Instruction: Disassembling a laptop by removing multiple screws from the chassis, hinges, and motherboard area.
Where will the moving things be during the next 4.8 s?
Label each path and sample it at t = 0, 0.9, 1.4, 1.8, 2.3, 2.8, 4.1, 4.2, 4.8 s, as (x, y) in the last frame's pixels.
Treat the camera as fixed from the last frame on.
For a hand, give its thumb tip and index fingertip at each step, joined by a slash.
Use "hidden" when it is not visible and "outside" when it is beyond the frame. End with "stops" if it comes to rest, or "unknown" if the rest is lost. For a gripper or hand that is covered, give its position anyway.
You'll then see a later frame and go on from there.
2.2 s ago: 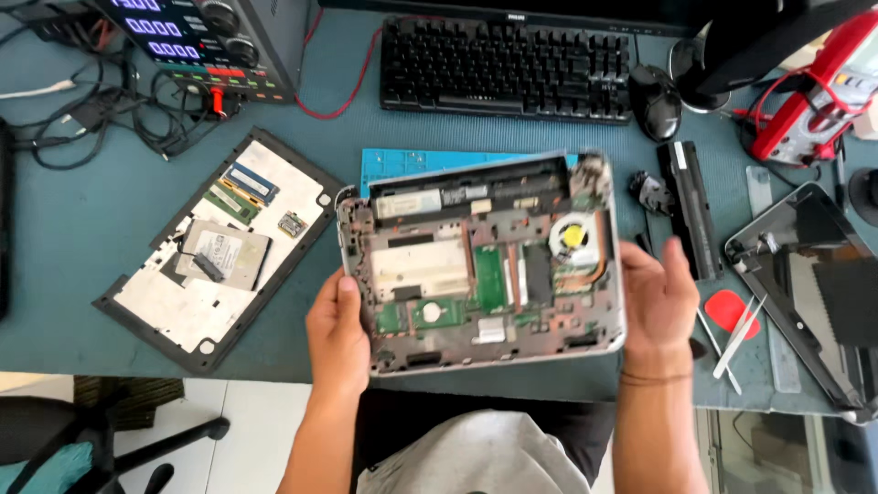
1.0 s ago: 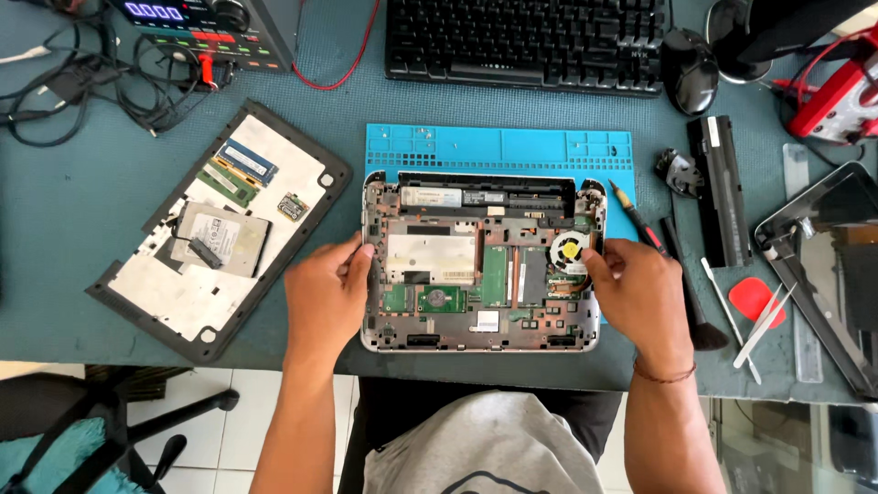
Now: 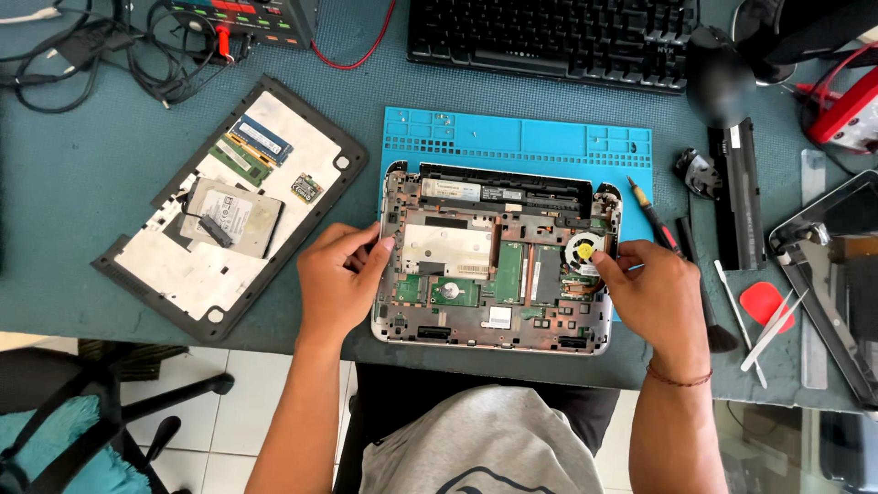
black and red screwdriver: (654, 220) (660, 212) (594, 183) (561, 191) (562, 187) (560, 184) (578, 188) (573, 193) (531, 195)
left hand: (389, 242)/(378, 225) (465, 136)/(472, 132) (477, 130)/(478, 133) (513, 147)/(521, 122) (526, 140)/(529, 129) (528, 143)/(538, 125) (514, 204)/(527, 183) (497, 213)/(510, 190) (491, 224)/(490, 224)
right hand: (597, 258)/(617, 252) (656, 217)/(665, 209) (597, 191)/(597, 179) (561, 196)/(562, 182) (562, 187)/(562, 178) (560, 185)/(561, 179) (596, 179)/(616, 167) (581, 186)/(597, 167) (524, 193)/(517, 175)

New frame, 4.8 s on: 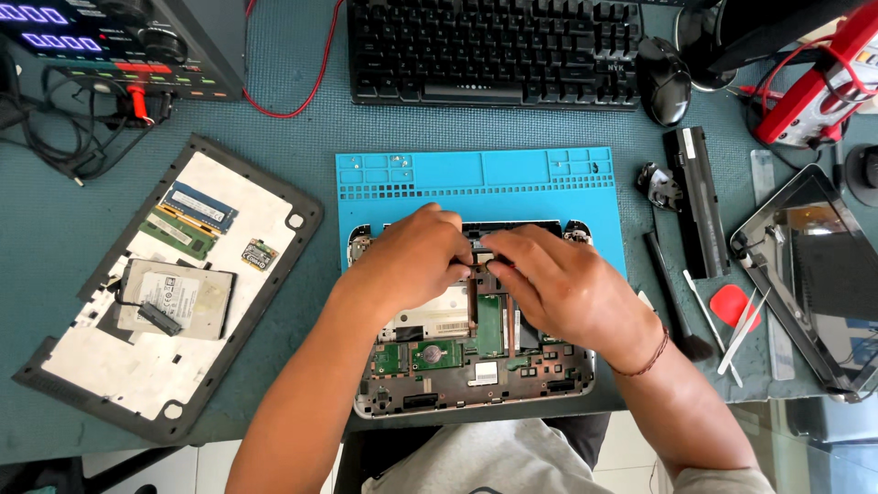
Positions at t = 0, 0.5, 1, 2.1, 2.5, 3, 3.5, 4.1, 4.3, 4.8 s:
black and red screwdriver: (502, 258) (482, 262) (492, 269) (499, 276) (494, 277) (494, 274) hidden hidden hidden hidden
left hand: (462, 273)/(461, 271) (457, 273)/(455, 277) (464, 270)/(469, 240) (468, 273)/(472, 224) (468, 271)/(471, 223) (467, 273)/(472, 227) (465, 266)/(482, 222) stops
right hand: (494, 255)/(485, 238) (506, 284)/(499, 265) (505, 282)/(506, 263) (497, 272)/(528, 266) (505, 288)/(512, 276) (515, 275)/(519, 268) (511, 276)/(501, 260) (505, 265)/(504, 257) (492, 266)/(498, 252) (500, 270)/(505, 256)

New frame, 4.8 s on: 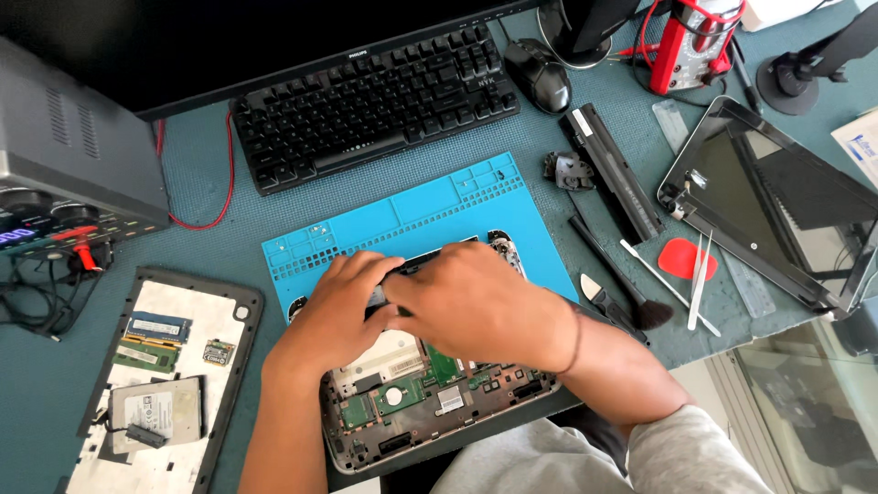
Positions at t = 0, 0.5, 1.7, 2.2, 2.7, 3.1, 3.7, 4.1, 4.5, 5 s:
black and red screwdriver: hidden (516, 172) (453, 230) (457, 234) (519, 198) (528, 210) (525, 214) (507, 228) (516, 233) (514, 231)
left hand: (397, 309)/(398, 263) (389, 308)/(393, 260) (384, 255)/(374, 242) (391, 255)/(378, 241) (434, 309)/(404, 252) (436, 308)/(414, 254) stops
right hand: (391, 312)/(398, 296) (511, 167)/(523, 168) (470, 220)/(467, 216) (471, 217)/(473, 227) (522, 189)/(528, 184) (523, 206)/(532, 202) (517, 211)/(528, 206) (504, 229)/(519, 226) (514, 240)/(547, 230) (514, 243)/(540, 221)

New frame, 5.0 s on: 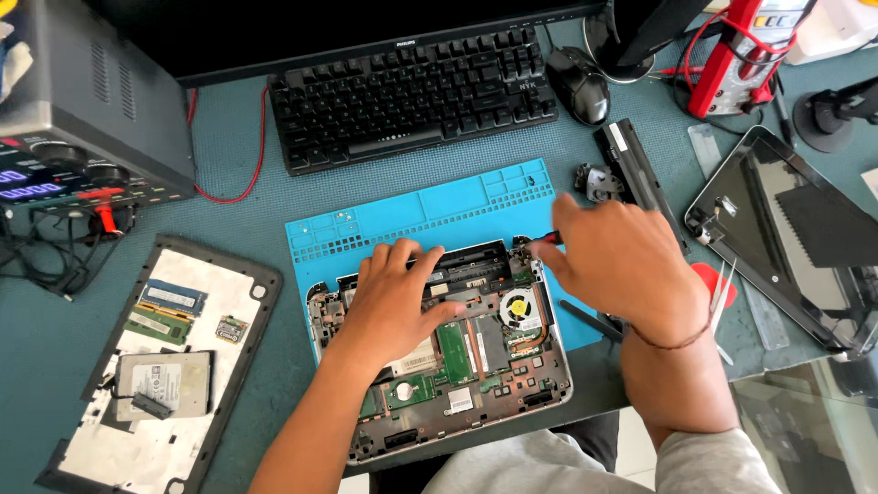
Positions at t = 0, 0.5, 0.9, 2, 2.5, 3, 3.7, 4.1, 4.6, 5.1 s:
black and red screwdriver: (549, 239) (547, 239) (558, 232) (556, 234) (583, 227) (604, 226) (542, 205) (527, 212) (518, 211) (515, 218)
right hand: (548, 250)/(575, 232) (562, 253)/(556, 230) (562, 244)/(576, 228) (561, 250)/(574, 229) (582, 236)/(606, 223) (605, 234)/(620, 222) (546, 217)/(550, 198) (541, 231)/(544, 212) (544, 219)/(539, 212) (546, 221)/(521, 213)

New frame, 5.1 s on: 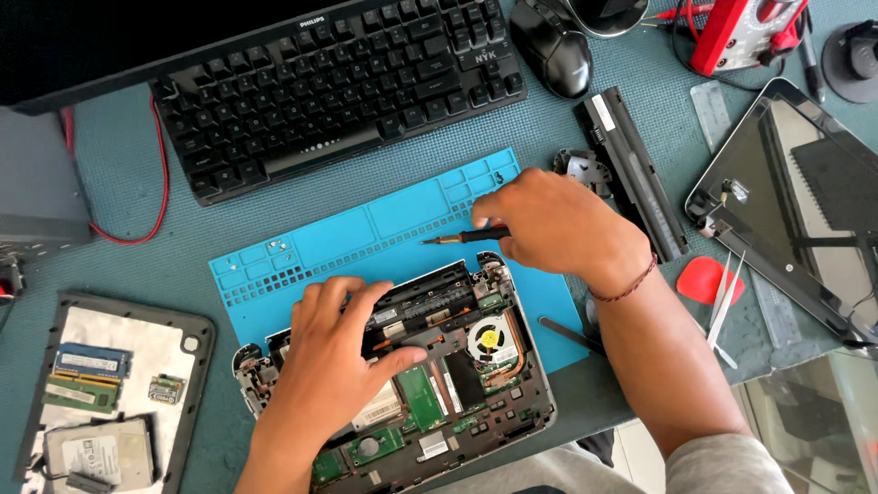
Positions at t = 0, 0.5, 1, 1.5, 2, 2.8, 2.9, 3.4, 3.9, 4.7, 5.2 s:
black and red screwdriver: (477, 236) (477, 236) (474, 237) (461, 237) (426, 257) (540, 172) (541, 177) (536, 180) (546, 178) (545, 173) (514, 205)
left hand: (420, 358)/(388, 286) (419, 356)/(388, 285) (419, 354)/(389, 285) (418, 350)/(385, 278) (358, 285)/(363, 287) (336, 254)/(335, 251) (337, 259)/(334, 252) (430, 217)/(427, 210) (482, 178)/(487, 172) (474, 175)/(484, 169) (439, 209)/(438, 193)
right hand: (513, 239)/(485, 229) (512, 240)/(487, 229) (516, 236)/(491, 230) (496, 233)/(476, 231) (453, 254)/(440, 247) (553, 180)/(543, 173) (554, 182)/(545, 176) (560, 184)/(553, 182) (562, 179)/(557, 182) (562, 171)/(561, 184) (535, 203)/(517, 213)

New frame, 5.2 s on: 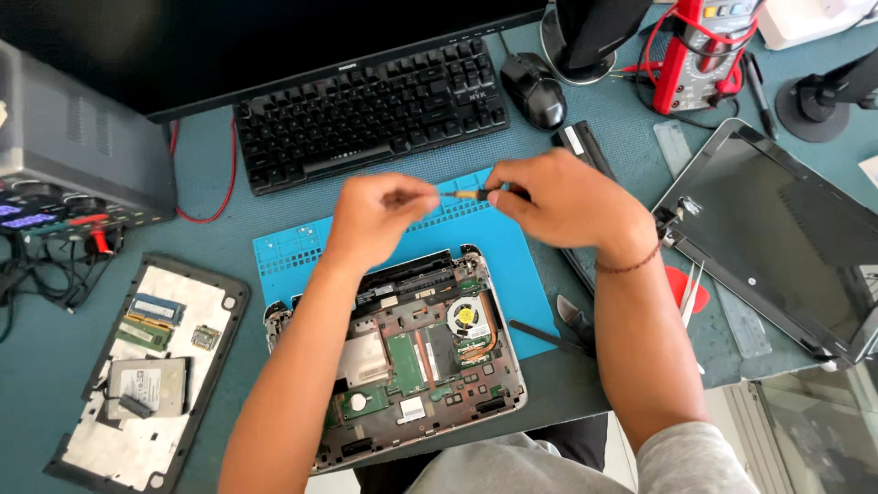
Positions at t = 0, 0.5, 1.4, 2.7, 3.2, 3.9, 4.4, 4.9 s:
black and red screwdriver: (488, 195) (399, 288) (354, 306) (358, 304) (418, 269) (395, 292) (316, 352) (240, 362)
left hand: (434, 200)/(435, 188) (363, 303)/(356, 281) (324, 310)/(321, 306) (327, 332)/(325, 316) (286, 297)/(307, 297) (287, 305)/(311, 305) (258, 347)/(254, 312) (250, 356)/(248, 331)
right hand: (504, 193)/(491, 202) (403, 289)/(387, 287) (361, 306)/(356, 293) (371, 302)/(376, 283) (425, 253)/(436, 251) (400, 280)/(407, 280) (325, 340)/(319, 344) (245, 355)/(238, 354)

